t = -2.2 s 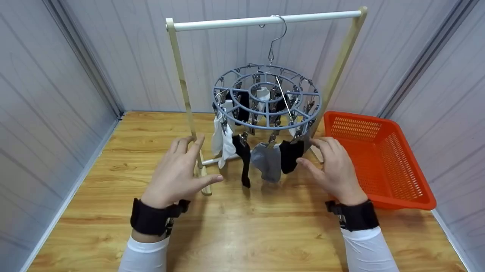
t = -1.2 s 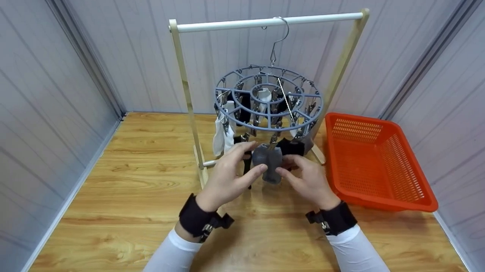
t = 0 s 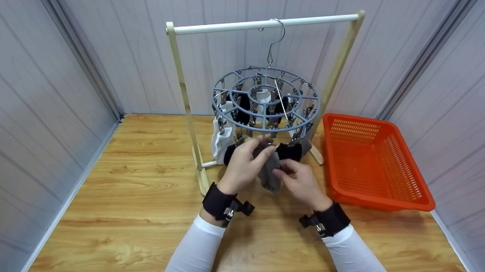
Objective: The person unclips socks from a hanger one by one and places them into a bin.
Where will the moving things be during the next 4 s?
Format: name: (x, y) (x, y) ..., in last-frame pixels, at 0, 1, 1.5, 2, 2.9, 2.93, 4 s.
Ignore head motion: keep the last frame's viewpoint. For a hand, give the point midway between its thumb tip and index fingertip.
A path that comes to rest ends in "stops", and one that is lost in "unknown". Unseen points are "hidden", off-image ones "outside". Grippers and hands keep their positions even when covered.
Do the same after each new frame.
gray sock: (271, 170) (271, 173) (276, 179) (281, 180) (311, 168) (312, 168) (346, 156)
left hand: (270, 141) (270, 142) (271, 143) (270, 143) (265, 140) (265, 140) (243, 126)
right hand: (271, 168) (270, 174) (277, 177) (285, 178) (313, 163) (314, 162) (350, 139)

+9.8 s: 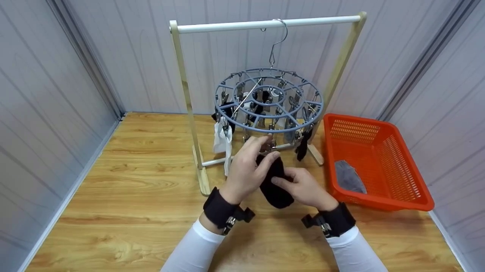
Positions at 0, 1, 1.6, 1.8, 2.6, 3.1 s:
black sock: (275, 182) (275, 182) (274, 179) (272, 179) (283, 177) (297, 172)
right hand: (269, 179) (268, 179) (270, 177) (270, 176) (284, 173) (299, 167)

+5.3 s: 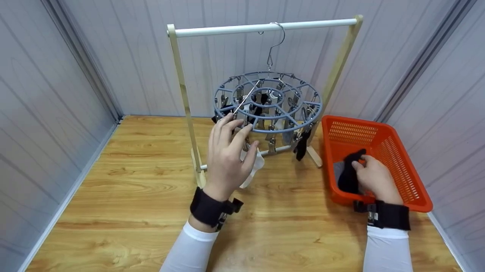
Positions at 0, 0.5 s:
black sock: (349, 172) (352, 182)

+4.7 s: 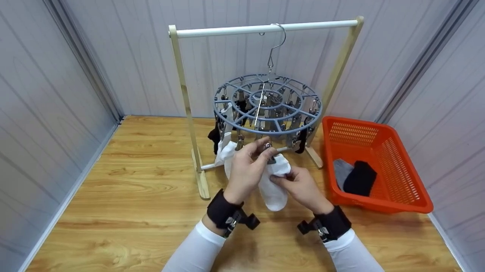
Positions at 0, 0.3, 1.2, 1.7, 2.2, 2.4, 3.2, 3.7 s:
white sock: (274, 182) (274, 182) (274, 180) (279, 181) (288, 181) (293, 179) (310, 171) (317, 169)
left hand: (270, 142) (270, 143) (267, 143) (268, 143) (268, 145) (269, 144) (267, 141) (256, 133)
right hand: (268, 173) (269, 173) (273, 174) (276, 175) (283, 175) (289, 174) (309, 167) (315, 162)

